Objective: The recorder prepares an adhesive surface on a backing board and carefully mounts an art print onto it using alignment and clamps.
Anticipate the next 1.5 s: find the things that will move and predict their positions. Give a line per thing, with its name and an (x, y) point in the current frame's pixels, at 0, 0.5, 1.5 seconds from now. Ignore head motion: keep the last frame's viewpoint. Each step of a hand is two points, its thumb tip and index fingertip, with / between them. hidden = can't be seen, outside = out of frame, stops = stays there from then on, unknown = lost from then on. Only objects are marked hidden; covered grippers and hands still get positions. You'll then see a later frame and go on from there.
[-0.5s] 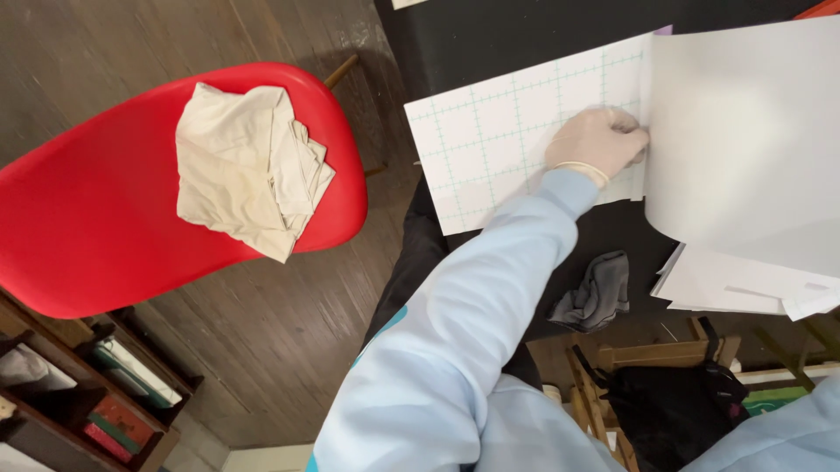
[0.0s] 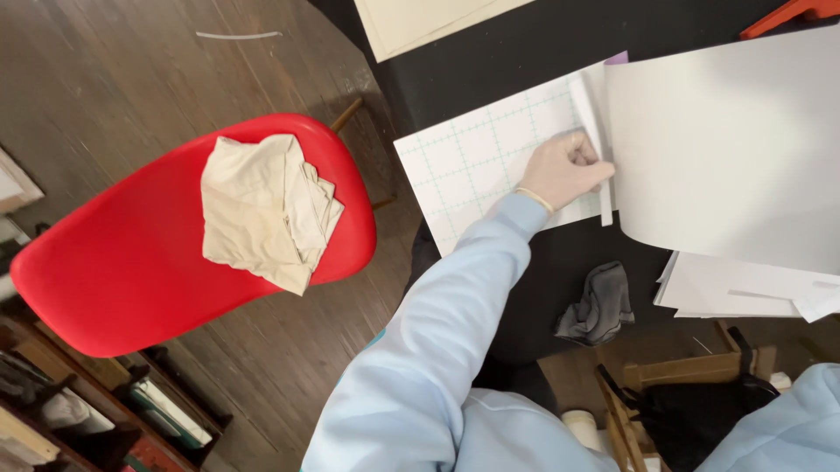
white release paper with teal grid: (512, 147) (493, 143) (474, 140)
left hand: (608, 170)/(591, 171) (576, 161)/(562, 160) (547, 153)/(532, 163)

